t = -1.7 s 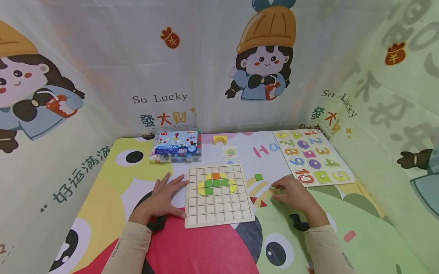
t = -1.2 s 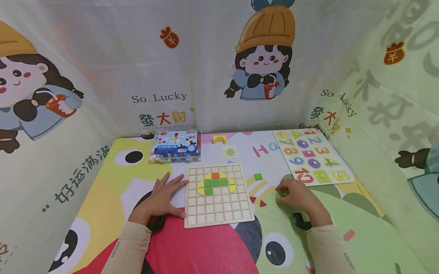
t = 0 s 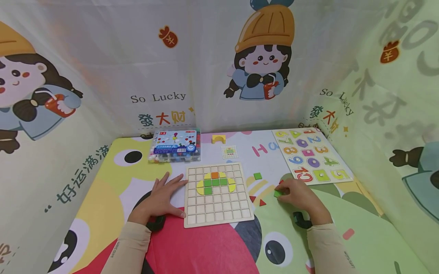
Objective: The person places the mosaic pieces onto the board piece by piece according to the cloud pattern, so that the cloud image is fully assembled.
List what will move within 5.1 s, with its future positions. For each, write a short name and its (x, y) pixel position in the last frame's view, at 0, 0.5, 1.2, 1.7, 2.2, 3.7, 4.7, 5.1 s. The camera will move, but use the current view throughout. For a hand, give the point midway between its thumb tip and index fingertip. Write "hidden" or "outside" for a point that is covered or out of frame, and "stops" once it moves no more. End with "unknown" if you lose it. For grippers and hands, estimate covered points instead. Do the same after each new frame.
green square tile: (277, 193) (276, 192) (256, 190) (230, 186) (218, 189) stops
right hand: (278, 197) (277, 196) (256, 193) (228, 190) (216, 194) (214, 195) (236, 188) (247, 181)

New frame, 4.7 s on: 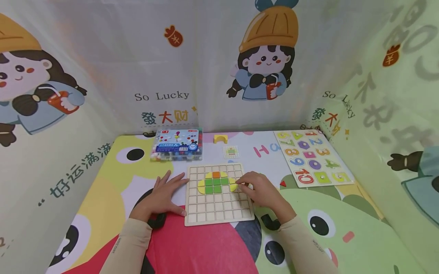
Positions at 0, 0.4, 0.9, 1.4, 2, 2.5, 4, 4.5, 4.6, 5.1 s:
green square tile: (258, 177) (258, 177) (258, 175) (258, 175) (259, 178) (261, 178) (230, 186) (226, 187) stops
right hand: (237, 187) (249, 181) (256, 176) (261, 177) (258, 180) (262, 180) (230, 189) (225, 190) stops

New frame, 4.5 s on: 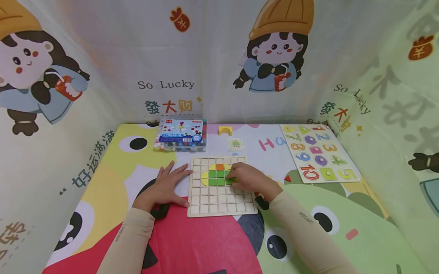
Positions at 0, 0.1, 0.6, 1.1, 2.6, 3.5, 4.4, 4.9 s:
right hand: (229, 184) (229, 184) (228, 185) (227, 184) (256, 195) (258, 192) (258, 193) (252, 191)

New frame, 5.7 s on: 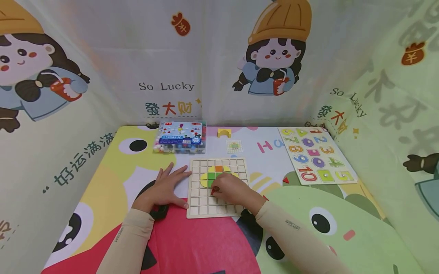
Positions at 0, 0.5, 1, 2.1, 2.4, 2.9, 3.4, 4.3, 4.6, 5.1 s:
red triangle tile: (265, 197) (265, 197) (265, 197) (265, 197) (265, 198) (264, 197) (265, 196) (257, 190) (243, 186) (223, 190)
right hand: (213, 196) (209, 197) (212, 194) (261, 197) (264, 200) (263, 201) (264, 199) (256, 196) (241, 193) (221, 196)

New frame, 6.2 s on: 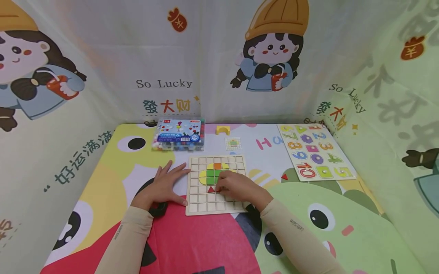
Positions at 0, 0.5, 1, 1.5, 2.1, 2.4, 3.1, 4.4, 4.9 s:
red triangle tile: (285, 177) (285, 177) hidden hidden (283, 177) (283, 177) (273, 177) (227, 190) (228, 190)
right hand: (217, 196) (228, 194) (256, 186) (273, 177) (286, 178) (285, 179) (274, 180) (225, 195) (225, 196)

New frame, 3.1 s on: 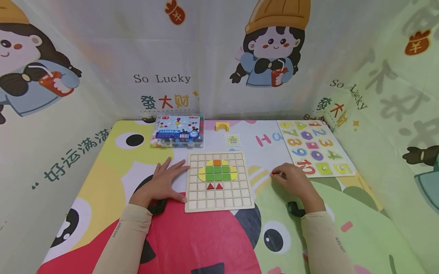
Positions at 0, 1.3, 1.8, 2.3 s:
red triangle tile: (274, 174) (226, 187) stops
right hand: (274, 177) (224, 193) (225, 194) (231, 193)

